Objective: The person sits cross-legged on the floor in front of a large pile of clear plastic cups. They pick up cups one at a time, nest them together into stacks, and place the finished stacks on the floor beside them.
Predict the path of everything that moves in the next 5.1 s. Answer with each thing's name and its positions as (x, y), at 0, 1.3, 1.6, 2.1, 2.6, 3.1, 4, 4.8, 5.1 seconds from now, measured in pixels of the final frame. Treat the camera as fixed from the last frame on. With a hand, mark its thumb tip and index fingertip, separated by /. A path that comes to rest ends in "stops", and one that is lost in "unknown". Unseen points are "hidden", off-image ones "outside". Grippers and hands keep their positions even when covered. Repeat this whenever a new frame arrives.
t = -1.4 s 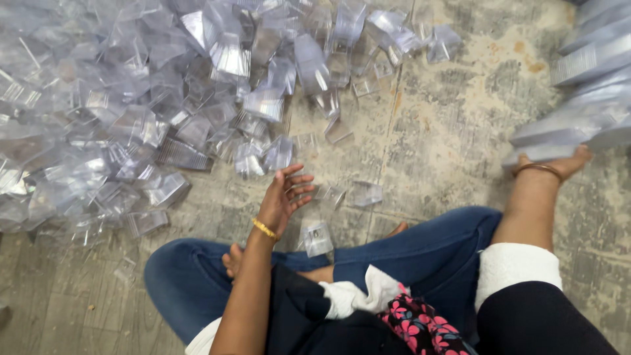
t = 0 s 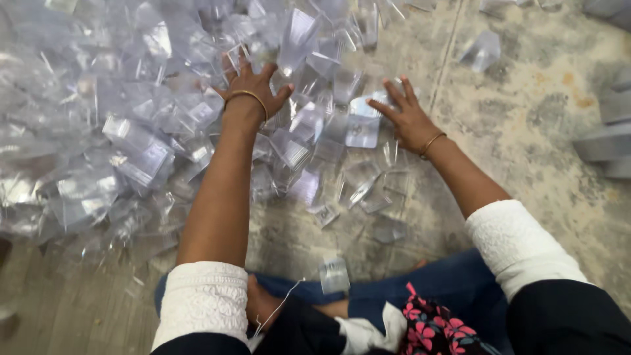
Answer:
stack of nested clear cups: hidden (360, 252) (369, 223) (373, 168) (381, 199) (356, 216) (339, 213) (333, 221) (336, 210)
left hand: (290, 90)/(273, 68) (309, 214)/(310, 205) (314, 233)/(320, 214) (325, 189)/(309, 172) (318, 198)/(302, 170) (361, 229)/(353, 192) (345, 213)/(342, 186) (333, 209)/(341, 177) (329, 202)/(337, 178)
right hand: (403, 127)/(369, 101) (361, 271)/(358, 233) (367, 241)/(371, 206) (374, 191)/(384, 153) (385, 224)/(395, 182) (370, 204)/(377, 165) (408, 190)/(405, 184) (374, 191)/(381, 179) (358, 195)/(368, 175)

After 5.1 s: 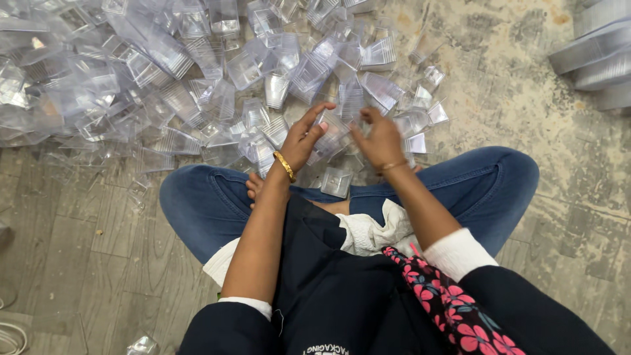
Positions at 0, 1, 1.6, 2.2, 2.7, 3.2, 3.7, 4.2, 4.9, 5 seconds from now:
stack of nested clear cups: (331, 136) (322, 139) (332, 154) (331, 152) (325, 148) (333, 162) (323, 152) (324, 150) (332, 156) (341, 162)
short stack of clear cups: (382, 93) (382, 93) (382, 93) (382, 93) (382, 93) (382, 93) (382, 93) (378, 93) (387, 114) (371, 126)
left hand: (325, 127)/(332, 106) (315, 118)/(329, 112) (338, 143)/(348, 122) (336, 132)/(340, 123) (324, 123)/(330, 113) (339, 138)/(347, 117) (324, 123)/(329, 120) (323, 122)/(332, 117) (333, 129)/(340, 112) (345, 134)/(354, 110)
right hand: (352, 125)/(361, 107) (358, 135)/(349, 127) (399, 135)/(402, 131) (387, 138)/(395, 133) (386, 143)/(408, 141) (385, 129)/(382, 124) (441, 90)/(442, 92) (394, 106)/(384, 95) (397, 108)/(393, 105) (374, 120)/(369, 117)

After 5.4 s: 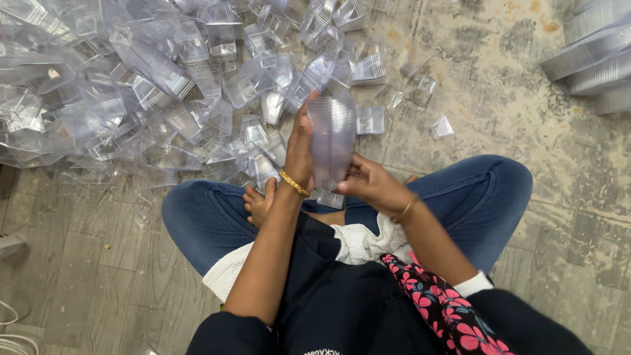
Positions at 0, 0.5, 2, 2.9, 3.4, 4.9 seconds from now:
left hand: (304, 118)/(311, 94) (282, 119)/(300, 95) (231, 155)/(185, 136) (302, 191)/(282, 146) (261, 165)/(250, 153) (318, 129)/(329, 115)
right hand: (344, 180)/(336, 151) (329, 198)/(350, 139) (464, 123)/(470, 116) (337, 152)/(339, 134) (353, 193)/(353, 172) (356, 120)/(354, 114)

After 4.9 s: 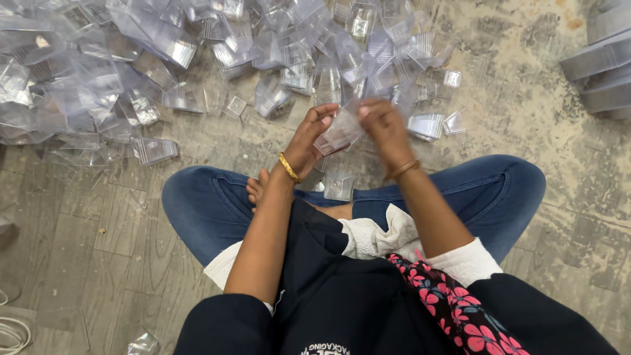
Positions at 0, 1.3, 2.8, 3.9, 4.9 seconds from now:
stack of nested clear cups: (338, 132) (321, 135) (311, 147) (343, 162) (324, 146)
left hand: (326, 117)/(337, 103) (305, 113)/(322, 107) (296, 115)/(310, 116) (348, 149)/(344, 115) (321, 121)/(326, 108)
right hand: (365, 109)/(363, 103) (398, 85)/(407, 71) (349, 107)/(364, 95) (372, 172)/(363, 131) (410, 85)/(408, 77)

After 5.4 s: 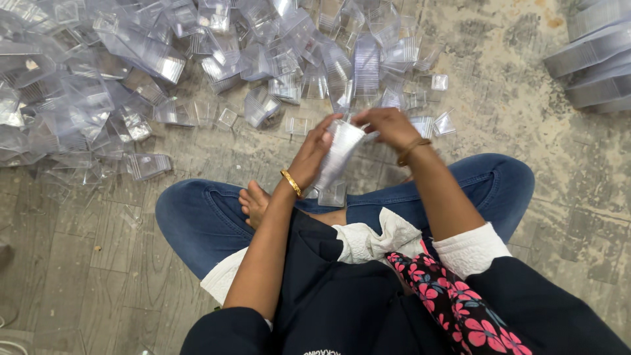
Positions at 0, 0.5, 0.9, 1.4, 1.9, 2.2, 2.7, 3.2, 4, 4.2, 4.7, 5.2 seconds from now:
stack of nested clear cups: (337, 153) (305, 140) (306, 144) (331, 167) (330, 130) (324, 117) (308, 135) (423, 113) (588, 53) stops
stack of nested clear cups: hidden hidden hidden hidden hidden hidden hidden hidden (295, 140) (293, 137) (316, 148) (318, 148)
short stack of clear cups: (422, 126) (422, 126) (422, 126) (422, 126) (422, 126) (422, 126) (422, 126) (422, 126) (422, 126) (422, 126) (355, 134) (346, 148)
left hand: (329, 135)/(337, 115) (267, 117)/(292, 103) (272, 115)/(301, 107) (325, 129)/(341, 115) (299, 102)/(310, 78) (285, 99)/(284, 72) (270, 112)/(308, 92) (304, 116)/(294, 92) (300, 144)/(288, 125) (299, 138)/(291, 122) (328, 150)/(323, 126) (330, 158)/(329, 136)
right hand: (366, 113)/(358, 121) (389, 123)/(388, 112) (427, 94)/(427, 90) (402, 111)/(397, 108) (345, 171)/(331, 145) (333, 167)/(343, 127) (319, 204)/(353, 128) (415, 139)/(440, 91) (462, 75)/(458, 73) (414, 115)/(428, 117) (364, 131)/(367, 119) (345, 161)/(344, 131)

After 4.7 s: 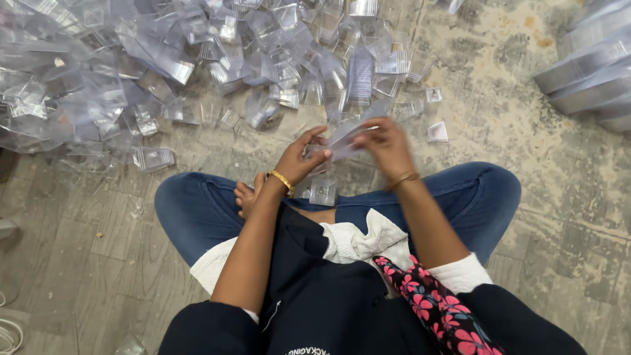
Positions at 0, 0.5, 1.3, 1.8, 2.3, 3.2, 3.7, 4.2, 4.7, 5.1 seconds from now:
stack of nested clear cups: (315, 154) (316, 153) (315, 157) (304, 154) (297, 152) (303, 148) (316, 150) stops
short stack of clear cups: (349, 138) (339, 149) (347, 155) (341, 179) (367, 169) (406, 155) stops
ribbed stack of clear cups: hidden hidden hidden hidden hidden hidden (367, 74) (366, 79) (365, 83) (379, 89)
left hand: (327, 156)/(323, 134) (327, 163)/(328, 143) (329, 168)/(331, 142) (297, 131)/(300, 126) (299, 129)/(292, 123) (300, 122)/(301, 128) (312, 126)/(313, 120) stops
right hand: (361, 140)/(365, 129) (341, 166)/(342, 139) (351, 168)/(358, 137) (350, 190)/(353, 154) (351, 136)/(363, 127) (337, 108)/(340, 88) (339, 109)/(337, 103) (369, 86)/(368, 82) (368, 124)/(366, 104) (407, 81)/(409, 80)

